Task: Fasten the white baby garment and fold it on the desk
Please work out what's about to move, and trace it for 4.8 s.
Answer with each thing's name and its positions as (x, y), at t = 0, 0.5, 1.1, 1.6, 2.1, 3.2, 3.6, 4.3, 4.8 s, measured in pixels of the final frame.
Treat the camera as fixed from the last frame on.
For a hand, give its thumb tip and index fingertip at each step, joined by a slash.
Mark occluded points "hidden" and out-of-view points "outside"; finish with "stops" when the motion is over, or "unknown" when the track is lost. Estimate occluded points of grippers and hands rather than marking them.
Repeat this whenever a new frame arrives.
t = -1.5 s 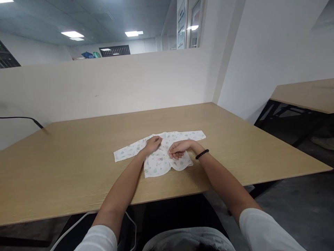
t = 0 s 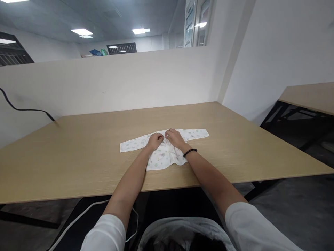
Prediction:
left hand: (162, 139)/(164, 141) (162, 138)/(163, 141) (162, 139)/(164, 139) (165, 141)/(164, 142) (167, 144)/(167, 143) stops
right hand: (166, 136)/(165, 136) (166, 137)/(165, 139) (166, 140)/(171, 142) (169, 146)/(173, 145) (170, 143)/(171, 144) (169, 143)/(167, 144) stops

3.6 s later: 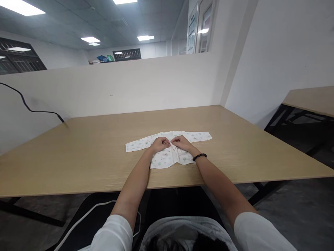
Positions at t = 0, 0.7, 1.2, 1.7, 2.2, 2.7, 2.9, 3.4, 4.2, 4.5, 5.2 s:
left hand: (171, 146)/(169, 146) (170, 146)/(168, 147) (170, 146)/(169, 147) (169, 146)/(167, 147) (167, 147)/(167, 147) (166, 147)/(167, 147) (166, 147)/(167, 147) (167, 146)/(166, 147) (171, 151)/(168, 150) (171, 154)/(171, 153) (170, 154)/(169, 154)
right hand: (172, 144)/(170, 145) (171, 145)/(170, 146) (172, 146)/(170, 146) (171, 146)/(171, 146) (171, 146)/(170, 146) (171, 146)/(170, 146) (170, 147)/(170, 146) (171, 146)/(170, 146) (175, 152)/(176, 151) (175, 151)/(176, 150) (174, 152)/(173, 152)

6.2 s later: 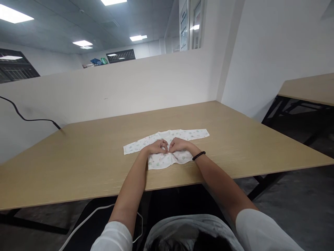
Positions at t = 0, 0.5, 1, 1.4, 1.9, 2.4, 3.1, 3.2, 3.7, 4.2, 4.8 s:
white patterned baby shirt: (169, 149) (168, 149) (168, 148) (169, 149) (168, 147) (169, 149) (169, 149) (167, 138) (169, 148) (168, 151) (165, 154)
left hand: (169, 154)/(166, 154) (168, 154)/(167, 152) (168, 146)/(167, 139) (171, 153)/(166, 138) (183, 185)/(179, 158) (161, 136)/(157, 132) (147, 138)/(146, 139) (144, 129)/(143, 129) (144, 159)/(150, 161) (132, 149)/(136, 148) (194, 172)/(187, 153)
right hand: (170, 153)/(172, 152) (171, 152)/(172, 152) (172, 146)/(169, 142) (171, 138)/(170, 136) (167, 136)/(167, 137) (178, 133)/(179, 130) (181, 126)/(181, 126) (182, 117)/(180, 116) (189, 156)/(191, 154) (193, 156)/(192, 150) (178, 142)/(174, 138)

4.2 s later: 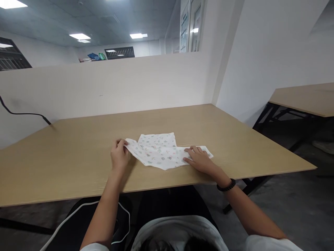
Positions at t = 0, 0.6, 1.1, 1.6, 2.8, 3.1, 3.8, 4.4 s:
left hand: (124, 148)/(129, 147) (184, 173)/(179, 155) (186, 183)/(184, 162) (138, 171)/(134, 162) unknown
right hand: (185, 157)/(185, 152) (171, 143)/(168, 139) (170, 142)/(171, 134) (185, 154)/(188, 146) (151, 167)/(149, 159) (174, 155)/(174, 146) (182, 162)/(186, 150) (177, 157)/(184, 149)

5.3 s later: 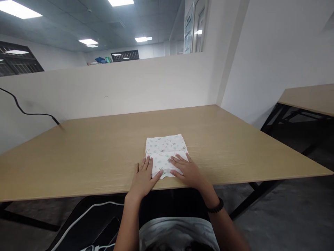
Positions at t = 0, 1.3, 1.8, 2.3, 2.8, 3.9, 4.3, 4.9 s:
white patterned baby shirt: (166, 155) (168, 153) (166, 152) (166, 152) (165, 152) (172, 150) stops
left hand: (161, 172)/(154, 159) (148, 148)/(146, 153) (153, 147)/(148, 141) (166, 154)/(165, 146) (157, 149)/(154, 144) (151, 150)/(152, 145) (152, 150)/(152, 144) (141, 141)/(131, 134)
right hand: (173, 169)/(169, 157) (188, 147)/(188, 148) (180, 142)/(179, 139) (169, 148)/(171, 141) (167, 151)/(167, 144) (188, 140)/(192, 139) (187, 140)/(188, 141) (200, 136)/(201, 141)

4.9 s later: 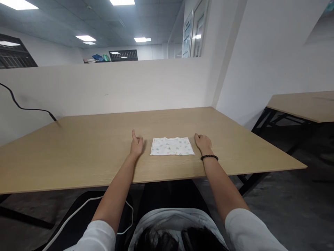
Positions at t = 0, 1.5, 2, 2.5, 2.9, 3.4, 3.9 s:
white patterned baby shirt: (172, 146) (172, 146) (171, 146) (168, 143) (167, 136) stops
left hand: (141, 138)/(133, 131) (142, 135)/(142, 134) (167, 136)/(166, 134) (159, 135)/(158, 137) (155, 131)/(154, 129) (152, 133)/(152, 130) (152, 131)/(151, 131)
right hand: (197, 134)/(197, 139) (184, 138)/(183, 136) (183, 133)/(183, 133) (178, 135)/(179, 136) (178, 129)/(178, 131) (178, 132)/(177, 129) (178, 129)/(178, 129)

